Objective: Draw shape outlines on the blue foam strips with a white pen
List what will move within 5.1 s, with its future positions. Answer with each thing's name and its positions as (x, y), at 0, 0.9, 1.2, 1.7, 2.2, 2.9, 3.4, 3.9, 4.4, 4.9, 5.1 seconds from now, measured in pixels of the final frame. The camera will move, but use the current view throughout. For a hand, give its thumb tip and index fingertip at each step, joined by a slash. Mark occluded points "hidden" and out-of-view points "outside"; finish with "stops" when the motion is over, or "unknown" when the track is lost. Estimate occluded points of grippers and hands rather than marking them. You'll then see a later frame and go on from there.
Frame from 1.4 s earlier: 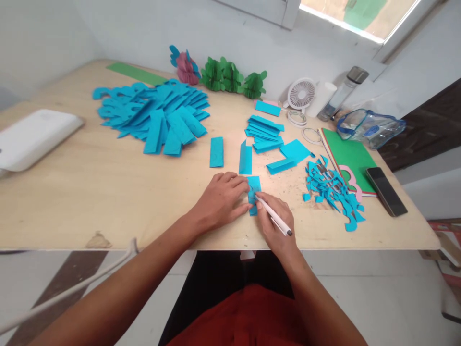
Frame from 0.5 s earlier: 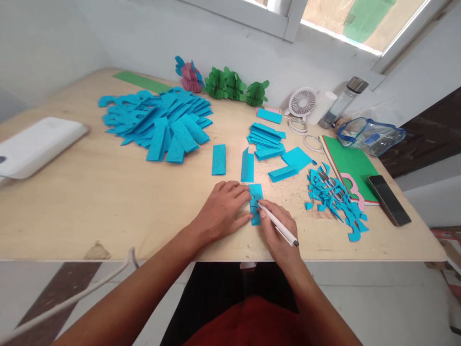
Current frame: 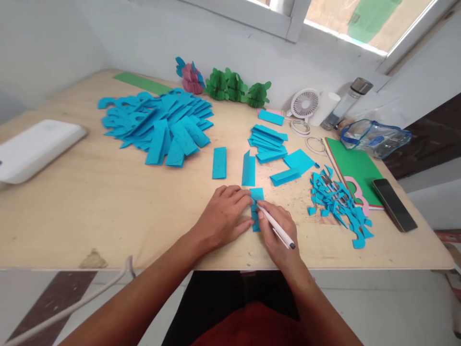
white pen: (276, 227) (275, 226) (276, 226) (285, 210) (285, 208) (281, 208) stops
right hand: (262, 215)/(255, 206) (262, 214)/(254, 205) (262, 214)/(254, 205) (265, 204)/(258, 201) (263, 205)/(260, 207) stops

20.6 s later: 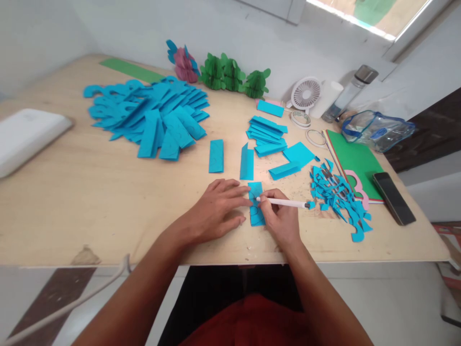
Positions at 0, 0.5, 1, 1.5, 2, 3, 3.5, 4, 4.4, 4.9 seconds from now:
right hand: (263, 199)/(260, 201) (260, 199)/(257, 202) (259, 199)/(256, 202) (260, 200)/(257, 202) (262, 199)/(259, 202) (263, 198)/(260, 200) (262, 197)/(258, 198) (260, 198)/(255, 197) (259, 197)/(253, 197) (258, 197)/(251, 196)

